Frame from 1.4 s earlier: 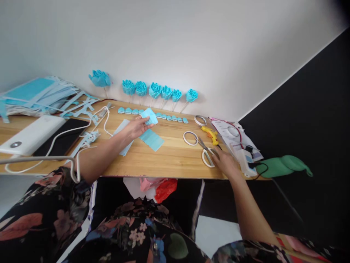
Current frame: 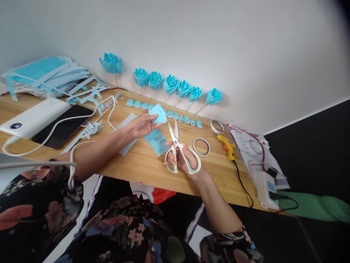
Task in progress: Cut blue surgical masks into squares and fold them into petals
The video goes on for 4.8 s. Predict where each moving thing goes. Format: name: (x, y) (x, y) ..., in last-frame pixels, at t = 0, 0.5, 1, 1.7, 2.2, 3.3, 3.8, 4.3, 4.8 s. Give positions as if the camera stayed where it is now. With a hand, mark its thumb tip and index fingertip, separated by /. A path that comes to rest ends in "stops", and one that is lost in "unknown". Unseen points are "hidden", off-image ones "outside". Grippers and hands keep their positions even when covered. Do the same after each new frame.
white-handled scissors: (178, 150) (176, 148) (174, 137) (176, 139) (177, 140) (175, 140) stops
right hand: (184, 143)/(167, 146) (181, 141)/(164, 143) (179, 129)/(163, 135) (186, 132)/(166, 135) (184, 134)/(165, 136) (179, 133)/(164, 136) (178, 134)/(163, 137) (178, 136)/(161, 136) (177, 135)/(163, 135)

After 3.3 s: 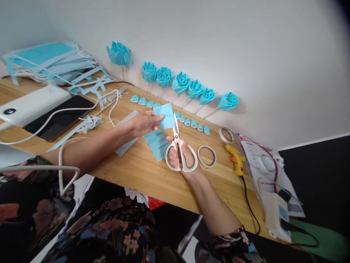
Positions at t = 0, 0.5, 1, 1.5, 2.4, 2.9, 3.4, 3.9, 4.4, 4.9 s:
left hand: (167, 116)/(166, 119) (169, 116)/(168, 116) (168, 116)/(168, 117) (169, 116)/(168, 119) (172, 123)/(172, 122) (171, 123)/(171, 122) (171, 119)/(172, 121) (170, 117)/(171, 120) (169, 115)/(169, 118) (168, 112)/(167, 118)
right hand: (185, 140)/(167, 139) (184, 140)/(165, 140) (183, 142)/(163, 139) (183, 141)/(166, 138) (186, 140)/(175, 143) (185, 142)/(172, 136) (181, 143)/(172, 139) (182, 142)/(171, 141) (182, 141)/(170, 140) (185, 141)/(167, 143)

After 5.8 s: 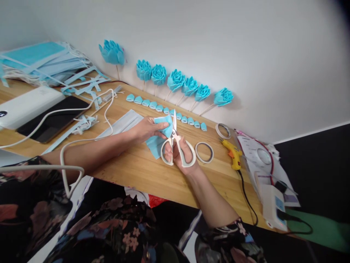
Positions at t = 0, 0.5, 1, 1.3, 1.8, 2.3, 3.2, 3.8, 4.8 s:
blue and white mask piece: (165, 125) (165, 125) (163, 124) (164, 127) (162, 126) (163, 138) (167, 134) (164, 130) (167, 138)
white-handled scissors: (176, 141) (177, 142) (173, 143) (176, 141) (223, 163) (225, 171) (230, 184) stops
left hand: (171, 126)/(169, 129) (170, 124)/(169, 128) (171, 126)/(168, 130) (172, 129)/(169, 132) (169, 124)/(165, 125) (173, 136)/(165, 136) (171, 128)/(162, 130) (169, 122)/(163, 130) (171, 136)/(168, 139)
right hand: (182, 136)/(168, 140) (183, 137)/(169, 135) (181, 140)/(167, 136) (183, 138)/(169, 136) (214, 164)/(220, 153) (199, 159)/(203, 145) (179, 125)/(173, 127) (185, 121)/(181, 119) (174, 130)/(173, 130)

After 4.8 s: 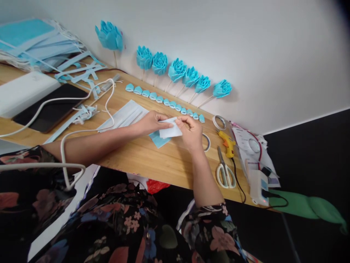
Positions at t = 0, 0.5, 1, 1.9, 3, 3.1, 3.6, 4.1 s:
blue and white mask piece: (170, 128) (175, 123) (175, 123) (171, 114) (180, 132) stops
blue and white mask piece: (159, 140) (159, 140) (159, 140) (159, 140) (159, 140) (161, 141) (173, 147) (177, 131)
left hand: (173, 126)/(170, 129) (172, 123)/(169, 123) (172, 124)/(169, 123) (170, 109)/(164, 112) (170, 128)/(167, 128) (163, 139)/(158, 134) (171, 135)/(166, 133) unknown
right hand: (176, 120)/(174, 120) (187, 115)/(184, 117) (181, 116)/(179, 120) (174, 122)/(173, 122) (191, 131)/(188, 123) (177, 140)/(174, 134) (179, 140)/(183, 120) (189, 115)/(188, 115)

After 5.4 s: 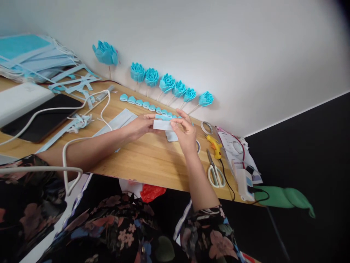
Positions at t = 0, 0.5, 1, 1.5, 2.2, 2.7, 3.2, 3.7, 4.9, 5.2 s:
left hand: (165, 120)/(166, 120) (166, 124)/(167, 125) (168, 124)/(166, 122) (166, 123)/(160, 126) (165, 128)/(165, 127) (165, 123)/(163, 123) (164, 119)/(159, 120) (164, 121)/(162, 120) (169, 132)/(164, 134) (166, 122)/(162, 123)
right hand: (171, 123)/(169, 124) (173, 124)/(172, 121) (172, 124)/(172, 118) (172, 124)/(172, 118) (167, 128)/(169, 114) (167, 129)/(173, 113) (169, 128)/(173, 112) (167, 129)/(169, 114) (167, 126)/(166, 128) (164, 128)/(166, 120)

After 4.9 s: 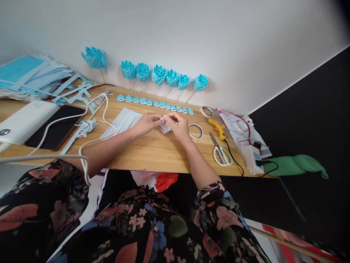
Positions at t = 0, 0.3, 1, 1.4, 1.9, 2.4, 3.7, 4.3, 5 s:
blue and white mask piece: (164, 121) (163, 112) (157, 110) (157, 109) (156, 109) (165, 118) (168, 125) (162, 118) (167, 110)
white-handled scissors: (219, 151) (219, 151) (218, 149) (221, 146) (177, 143) (206, 135) stops
left hand: (169, 121)/(164, 124) (163, 112)/(160, 114) (157, 110)/(156, 109) (159, 112)/(158, 108) (157, 110)/(157, 107) (167, 120)/(168, 114) (166, 126)/(166, 125) (164, 117)/(161, 119) (155, 105)/(152, 109)
right hand: (166, 116)/(165, 118) (164, 119)/(164, 111) (220, 157)/(220, 150) (214, 148)/(217, 139) (185, 137)/(166, 138) (205, 139)/(206, 128) (170, 116)/(169, 118) (163, 119)/(163, 117) (182, 108)/(180, 108)

